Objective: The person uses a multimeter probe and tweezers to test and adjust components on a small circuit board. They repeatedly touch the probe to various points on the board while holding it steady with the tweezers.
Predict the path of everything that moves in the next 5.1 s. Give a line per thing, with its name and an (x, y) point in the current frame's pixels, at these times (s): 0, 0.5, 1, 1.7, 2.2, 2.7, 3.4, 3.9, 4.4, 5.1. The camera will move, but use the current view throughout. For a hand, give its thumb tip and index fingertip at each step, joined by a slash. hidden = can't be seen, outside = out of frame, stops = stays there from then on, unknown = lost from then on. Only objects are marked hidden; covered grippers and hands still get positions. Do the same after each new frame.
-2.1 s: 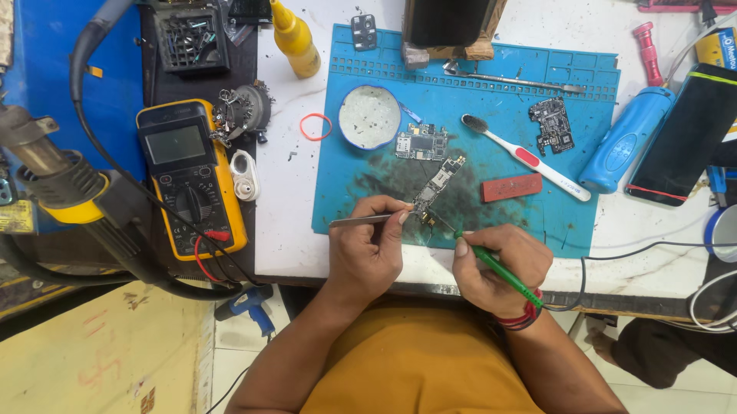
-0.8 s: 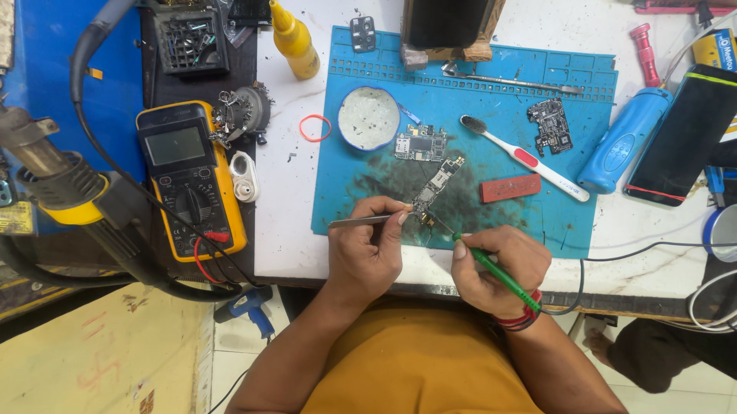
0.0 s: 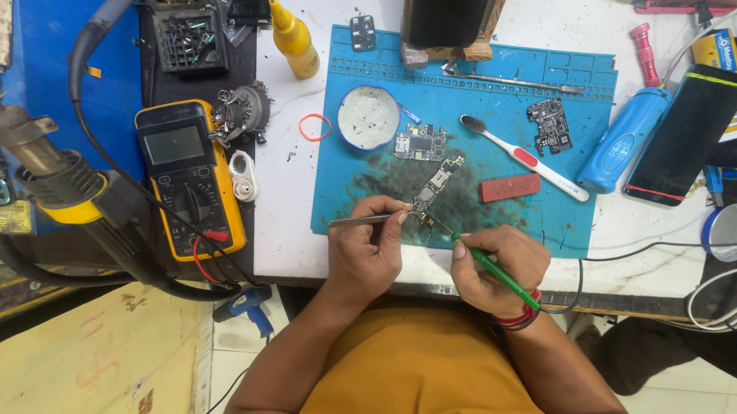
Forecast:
green-handled soldering probe: (491, 266) (490, 266) (489, 267) (490, 267) (505, 260) stops

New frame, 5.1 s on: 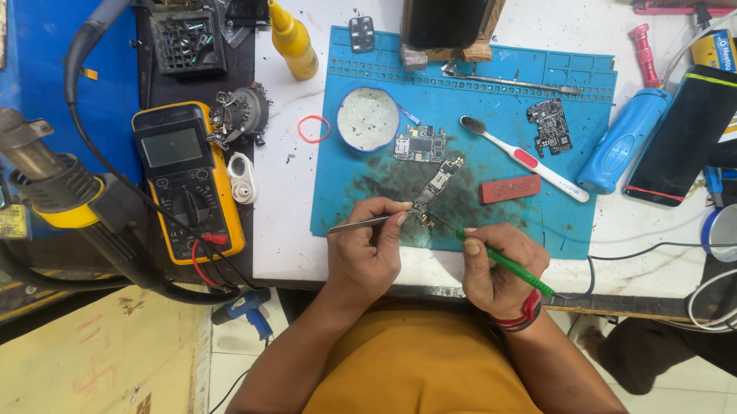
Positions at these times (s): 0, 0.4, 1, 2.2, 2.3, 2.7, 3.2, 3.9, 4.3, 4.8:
green-handled soldering probe: (501, 259) (502, 256) (508, 253) (506, 251) (505, 251) (507, 253) (456, 239) (464, 247) (471, 252) (504, 257)
metal tweezers: (368, 221) (369, 221) (369, 221) (375, 221) (375, 221) (373, 221) (361, 221) (321, 167) (320, 165) (359, 205)
left hand: (403, 213)/(400, 206) (402, 213)/(400, 205) (403, 213)/(400, 206) (406, 214)/(400, 208) (406, 215)/(402, 208) (406, 215)/(400, 209) (396, 215)/(389, 206) (352, 152)/(348, 146) (352, 150)/(349, 147) (399, 200)/(399, 195)
right hand: (469, 233)/(474, 235) (472, 231)/(477, 231) (476, 226)/(480, 226) (475, 222)/(480, 222) (475, 224)/(479, 221) (479, 227)/(481, 225) (437, 234)/(441, 206) (432, 240)/(447, 213) (443, 242)/(454, 217) (483, 237)/(492, 229)

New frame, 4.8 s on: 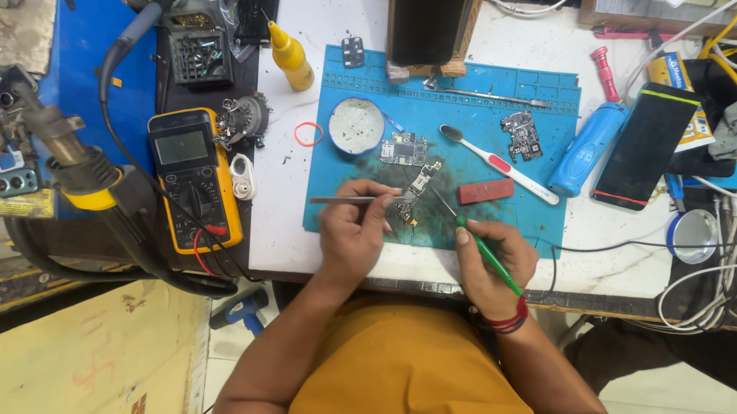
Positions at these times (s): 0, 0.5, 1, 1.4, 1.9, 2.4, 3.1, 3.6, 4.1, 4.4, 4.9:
metal tweezers: (351, 200) (371, 208) stops

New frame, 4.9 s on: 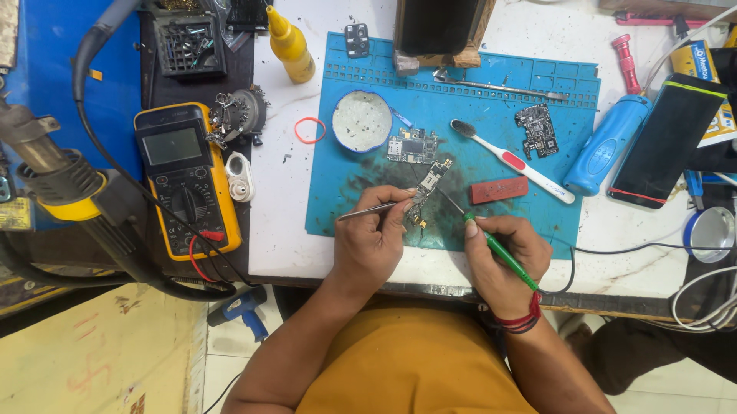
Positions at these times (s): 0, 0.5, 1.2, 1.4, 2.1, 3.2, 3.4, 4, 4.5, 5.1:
green-handled soldering probe: (496, 247) (501, 249) (556, 254) (558, 253) (566, 253) (503, 245) stops
right hand: (474, 222)/(482, 222) (479, 231)/(486, 227) (538, 230)/(547, 231) (540, 228)/(549, 228) (548, 229)/(556, 229) (477, 226)/(485, 225) stops

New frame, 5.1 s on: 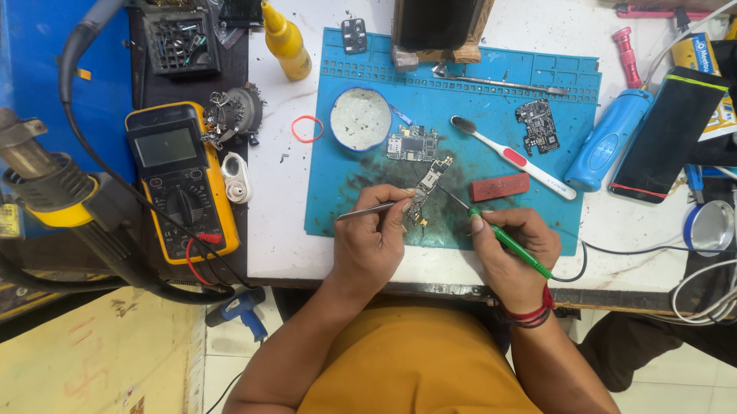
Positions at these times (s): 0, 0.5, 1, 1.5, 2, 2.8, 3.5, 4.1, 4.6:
green-handled soldering probe: (504, 238) (503, 238) (506, 238) (507, 239) (503, 238) (502, 238) (509, 238) (468, 213) (497, 246)
metal tweezers: (374, 208) (373, 209) (398, 208) (404, 211) (406, 216) (396, 210) (395, 208) (346, 219) (364, 220)
long narrow circuit board: (427, 186) (427, 186) (432, 185) (437, 183) (434, 184) (434, 184) (435, 187) (434, 213) (422, 221)
left hand: (406, 201)/(404, 194) (405, 201)/(403, 194) (428, 195)/(429, 186) (435, 195)/(433, 186) (434, 198)/(433, 188) (425, 194)/(424, 185) (423, 196)/(422, 188) (377, 211)/(373, 201) (397, 216)/(398, 209)
right hand: (480, 220)/(487, 217) (477, 221)/(486, 217) (481, 220)/(493, 216) (480, 221)/(491, 217) (478, 220)/(488, 216) (477, 220)/(488, 216) (484, 219)/(493, 214) (414, 237)/(461, 175) (483, 244)/(490, 213)

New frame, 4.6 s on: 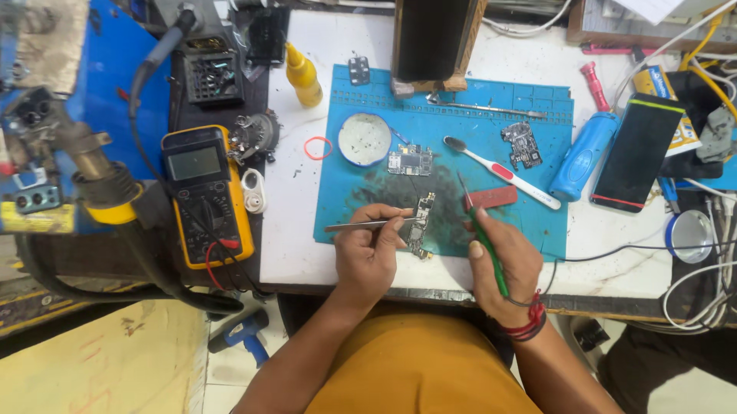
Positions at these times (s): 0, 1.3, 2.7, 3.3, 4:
green-handled soldering probe: (487, 244) (491, 266) stops
right hand: (475, 244)/(480, 214) (465, 246)/(477, 246) stops

